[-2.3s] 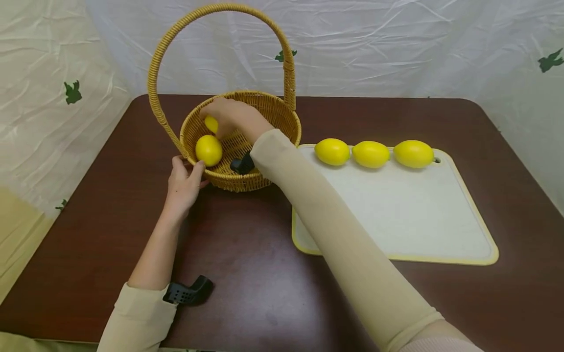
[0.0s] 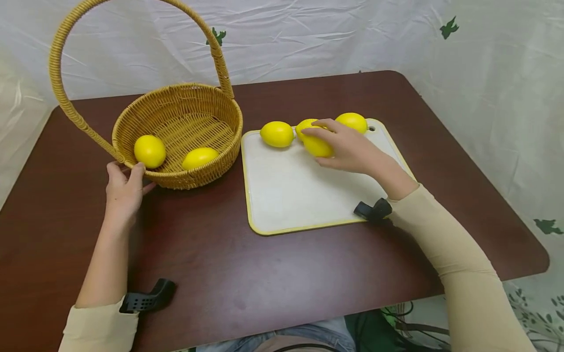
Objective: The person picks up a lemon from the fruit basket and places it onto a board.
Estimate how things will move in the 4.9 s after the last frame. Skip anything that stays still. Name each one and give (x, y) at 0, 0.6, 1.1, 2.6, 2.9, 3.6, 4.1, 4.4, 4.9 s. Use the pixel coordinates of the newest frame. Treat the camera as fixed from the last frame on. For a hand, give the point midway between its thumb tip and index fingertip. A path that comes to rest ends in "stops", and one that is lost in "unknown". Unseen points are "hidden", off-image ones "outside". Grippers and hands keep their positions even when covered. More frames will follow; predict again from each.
yellow lemon: (318, 144) (353, 154) (359, 151) (347, 139) stops
right hand: (319, 146) (352, 156) (355, 155) (350, 150) (347, 145) (327, 124) (302, 104) (291, 103) (268, 106)

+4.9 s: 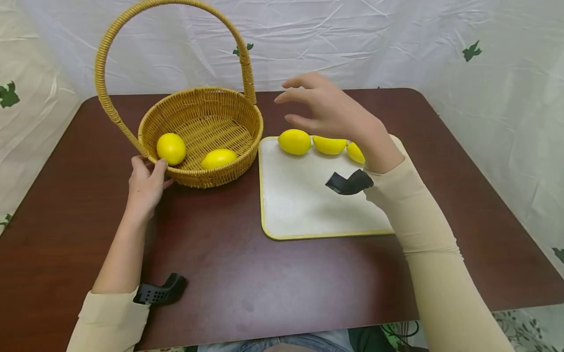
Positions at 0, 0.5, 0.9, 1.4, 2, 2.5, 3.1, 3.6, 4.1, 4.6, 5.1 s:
yellow lemon: (219, 159) (219, 159) (219, 159) (219, 159) (210, 160) (212, 159) (212, 157) (210, 153) (211, 152) (210, 150) (210, 147)
right hand: (293, 113) (256, 111) (228, 130) (209, 152) (217, 165) (216, 166) (217, 163) (213, 159) (212, 158) (211, 155) (209, 151)

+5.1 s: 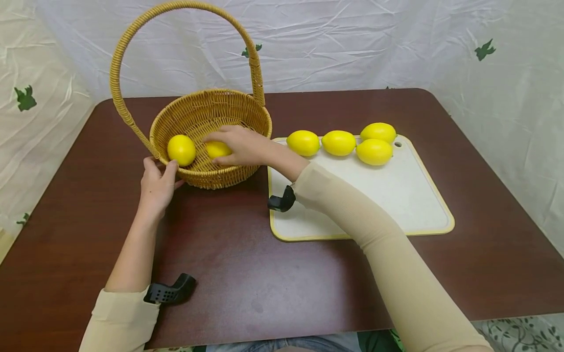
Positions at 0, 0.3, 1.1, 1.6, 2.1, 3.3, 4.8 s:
yellow lemon: (219, 149) (219, 146) (227, 144) (239, 137) (250, 134) (311, 148) (338, 159)
right hand: (219, 153) (219, 150) (227, 148) (238, 141) (248, 137) (307, 150) (336, 160)

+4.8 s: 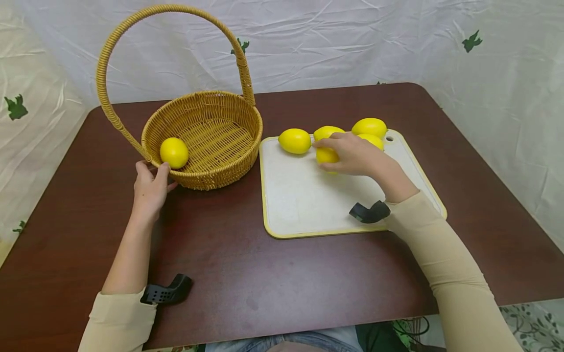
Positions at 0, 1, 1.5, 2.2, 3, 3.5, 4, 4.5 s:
right hand: (327, 157) (329, 154) (330, 154) (329, 154) (327, 150) (303, 140) (251, 131) (222, 126)

